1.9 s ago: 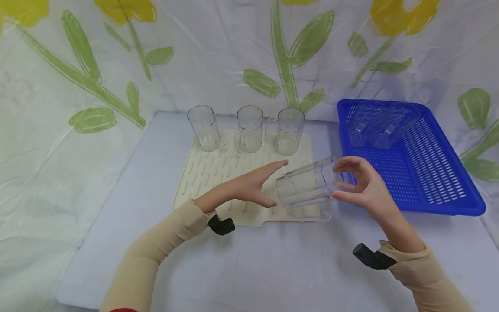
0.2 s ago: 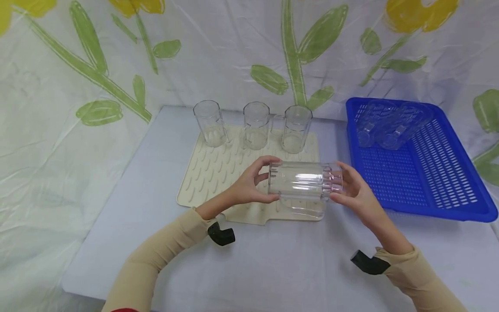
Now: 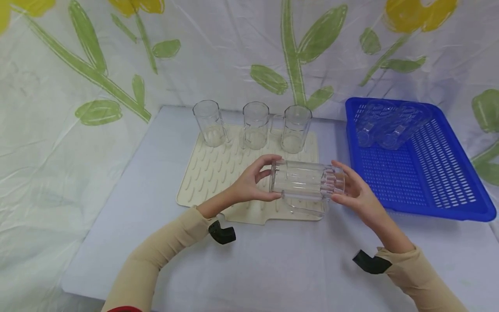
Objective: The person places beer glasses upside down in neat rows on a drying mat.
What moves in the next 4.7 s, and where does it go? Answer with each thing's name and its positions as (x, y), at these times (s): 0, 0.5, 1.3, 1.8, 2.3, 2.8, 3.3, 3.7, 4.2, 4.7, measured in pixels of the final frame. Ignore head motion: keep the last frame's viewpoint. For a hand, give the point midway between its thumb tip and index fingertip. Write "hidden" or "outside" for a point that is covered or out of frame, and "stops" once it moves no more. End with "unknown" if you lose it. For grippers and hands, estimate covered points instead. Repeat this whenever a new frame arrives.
clear glass beer mug: (306, 180) (307, 182) (301, 180) (297, 185) (297, 188) (291, 190) (282, 187) (281, 187) (265, 177) (248, 174)
left hand: (276, 177) (279, 175) (290, 170) (296, 175) (297, 182) (291, 183) (278, 178) (277, 179) (261, 169) (243, 164)
right hand: (328, 177) (328, 190) (315, 197) (301, 200) (293, 201) stops

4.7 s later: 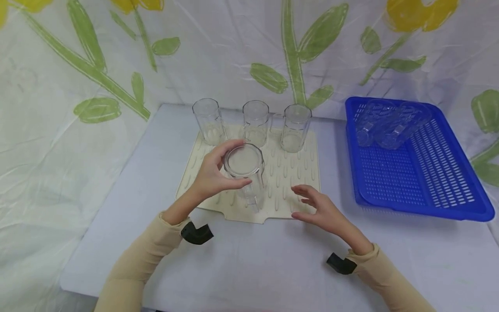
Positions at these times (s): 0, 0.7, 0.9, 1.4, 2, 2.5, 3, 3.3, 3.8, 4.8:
clear glass beer mug: (247, 172) (218, 163) (213, 162) (200, 163) (195, 164) stops
left hand: (243, 163) (211, 152) (205, 150) (192, 150) (187, 153) stops
right hand: (289, 201) (290, 205) (290, 206) (292, 209) (298, 209) (297, 207) (300, 206) (304, 198) (330, 173) (385, 104)

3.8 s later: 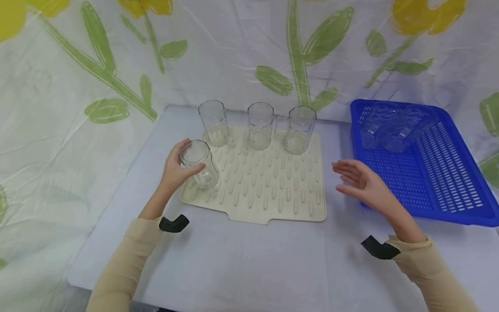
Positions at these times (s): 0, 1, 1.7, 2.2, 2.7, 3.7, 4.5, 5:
right hand: (334, 174) (390, 106) (393, 107) (390, 109) (390, 109) (387, 115) (385, 118) (388, 120)

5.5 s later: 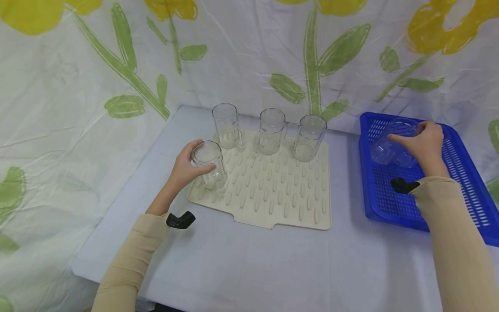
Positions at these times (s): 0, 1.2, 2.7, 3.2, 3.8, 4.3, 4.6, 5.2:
clear glass beer mug: (394, 143) (404, 138) (400, 144) (374, 153) (346, 164) (332, 166) (327, 167) (309, 175)
left hand: (204, 153) (205, 153) (205, 152) (205, 151) (205, 152) (202, 139) (229, 151) (257, 176)
right hand: (401, 131) (418, 125) (423, 133) (392, 144) (363, 155) (350, 160) (345, 162) (329, 169)

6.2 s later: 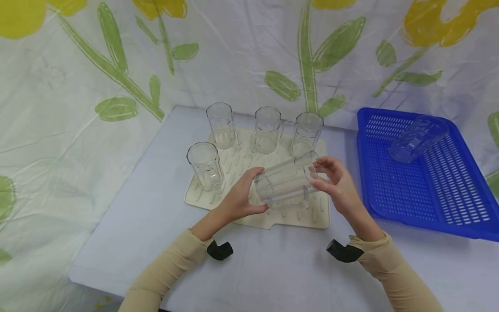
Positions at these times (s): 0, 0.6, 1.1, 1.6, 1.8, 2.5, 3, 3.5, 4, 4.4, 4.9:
clear glass beer mug: (288, 179) (288, 182) (286, 184) (284, 184) (281, 184) (273, 185) (271, 190) (270, 188) (266, 188) (256, 179) (258, 176)
left hand: (263, 188) (260, 187) (257, 189) (253, 182) (255, 179) (256, 174) (265, 180) (265, 181) (262, 180) (253, 170) (255, 165)
right hand: (310, 171) (311, 174) (308, 178) (304, 180) (302, 184) (294, 198) (278, 207) (270, 199) (270, 200) (283, 198) (294, 200)

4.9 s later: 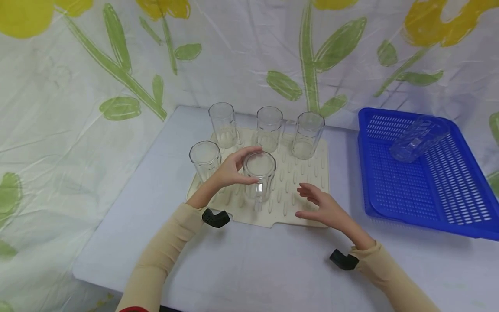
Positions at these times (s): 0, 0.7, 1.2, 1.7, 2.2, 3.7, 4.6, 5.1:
right hand: (295, 199) (301, 199) (302, 199) (302, 201) (314, 195) (437, 118) (462, 117) (449, 123)

